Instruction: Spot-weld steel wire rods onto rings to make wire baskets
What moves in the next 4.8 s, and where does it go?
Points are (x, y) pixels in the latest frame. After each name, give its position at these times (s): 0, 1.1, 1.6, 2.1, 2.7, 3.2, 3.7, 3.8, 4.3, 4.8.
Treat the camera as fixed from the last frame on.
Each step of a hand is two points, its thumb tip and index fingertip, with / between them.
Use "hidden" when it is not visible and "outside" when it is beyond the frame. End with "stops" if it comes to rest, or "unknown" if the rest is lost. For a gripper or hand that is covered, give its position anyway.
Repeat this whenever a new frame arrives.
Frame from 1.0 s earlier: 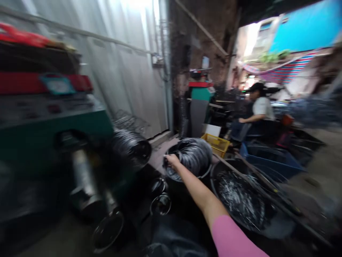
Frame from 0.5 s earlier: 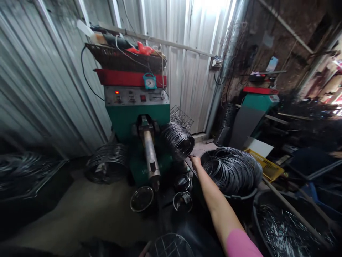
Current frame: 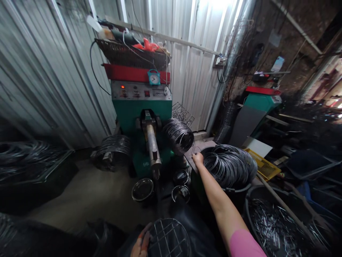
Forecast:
round wire grid basket: hidden (156, 252) (156, 252) (156, 252) outside (163, 256) outside stops
steel wire ring: (192, 160) (197, 204) (180, 223) (159, 246) (164, 253) (164, 251) (165, 253) stops
steel wire ring: hidden (116, 165) hidden hidden outside outside outside stops
right hand: (193, 154)/(192, 156) (211, 196)/(209, 196) (210, 194)/(206, 188) (179, 214)/(176, 214) (183, 228)/(180, 222) (183, 228)/(178, 223) (183, 230)/(180, 223) stops

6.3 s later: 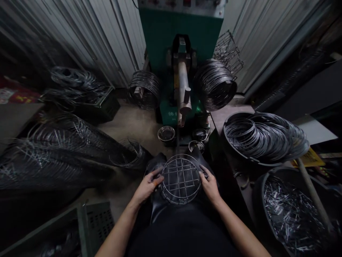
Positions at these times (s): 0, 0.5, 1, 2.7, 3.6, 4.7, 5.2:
steel wire ring: (157, 176) (156, 173) (152, 176) (175, 158) (181, 177) stops
left hand: (164, 175)/(163, 167) (165, 176)/(163, 166) (165, 176)/(165, 167) (151, 165)/(157, 162) (166, 179)/(166, 170) (163, 173)/(161, 167) (167, 172)/(165, 165)

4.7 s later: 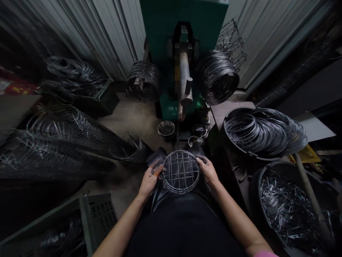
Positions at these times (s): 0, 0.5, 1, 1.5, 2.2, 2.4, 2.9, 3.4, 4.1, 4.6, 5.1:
round wire grid basket: (180, 172) (180, 173) (180, 172) (180, 171) (180, 171) (179, 171) (180, 171) (178, 174) (179, 148) (184, 143) (187, 144)
left hand: (163, 166)/(161, 160) (167, 165)/(165, 158) (172, 143)/(172, 144) (165, 148)/(165, 151) (164, 168)/(164, 173) (164, 167)/(164, 171) (166, 147)/(165, 148) (180, 155)/(180, 150) (172, 161)/(170, 141) (181, 152)/(179, 135) (180, 150)/(180, 134)
right hand: (196, 159)/(194, 156) (194, 159)/(194, 158) (205, 156)/(206, 153) unknown

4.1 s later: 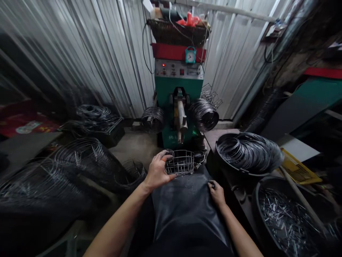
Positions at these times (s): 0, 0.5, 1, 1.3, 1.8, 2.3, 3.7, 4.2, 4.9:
round wire grid basket: (179, 163) (183, 162) (185, 163) (185, 164) (184, 158) (180, 155) hidden (177, 154) (179, 156)
left hand: (175, 174)/(172, 157) (181, 169)/(178, 155) (180, 168)/(179, 154) (181, 168)/(180, 154) (179, 162)/(177, 150) (180, 154)/(177, 144) unknown
right hand: (208, 182)/(208, 182) (191, 166)/(189, 162) (186, 167)/(182, 165) (186, 169)/(183, 167) (184, 162)/(182, 161) (182, 153)/(181, 153) (203, 168)/(202, 165) unknown

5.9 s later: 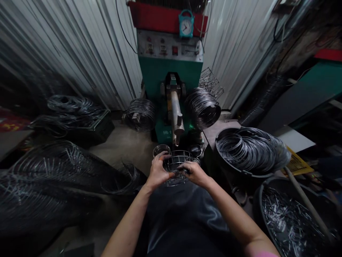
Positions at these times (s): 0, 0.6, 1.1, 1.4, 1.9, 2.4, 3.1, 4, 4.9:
round wire grid basket: (177, 166) (176, 158) (176, 154) (176, 151) (175, 148) (171, 150) (179, 167) (179, 162) (177, 160)
left hand: (174, 172)/(171, 157) (173, 160)/(170, 147) (174, 154)/(170, 142) (174, 153)/(168, 141) (174, 148)/(167, 137) (168, 155)/(156, 144) (175, 177)/(172, 155) (175, 167)/(172, 148) (172, 162)/(172, 149)
right hand: (181, 172)/(176, 170) (180, 160)/(175, 158) (179, 153)/(175, 150) (186, 158)/(187, 158) (192, 165)/(193, 164) unknown

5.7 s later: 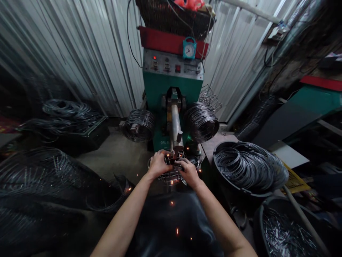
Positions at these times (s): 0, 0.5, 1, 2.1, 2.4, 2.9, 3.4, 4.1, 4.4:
round wire grid basket: (172, 168) (172, 164) (170, 162) (178, 185) (177, 183) (177, 177) (174, 171) (173, 164) (173, 161)
left hand: (173, 165)/(170, 154) (173, 160)/(166, 145) (165, 168)/(153, 154) (173, 194)/(171, 169) (172, 191)/(170, 166) (171, 184)/(170, 161) (170, 174)/(169, 154) (173, 166)/(168, 148) (172, 162)/(167, 146)
right hand: (177, 167)/(175, 163) (191, 182)/(192, 182) (200, 182)/(200, 180) (178, 190)/(174, 189) (178, 194)/(174, 189) (178, 185)/(174, 185) (177, 174)/(173, 174) (180, 172)/(181, 168) (188, 182)/(188, 180)

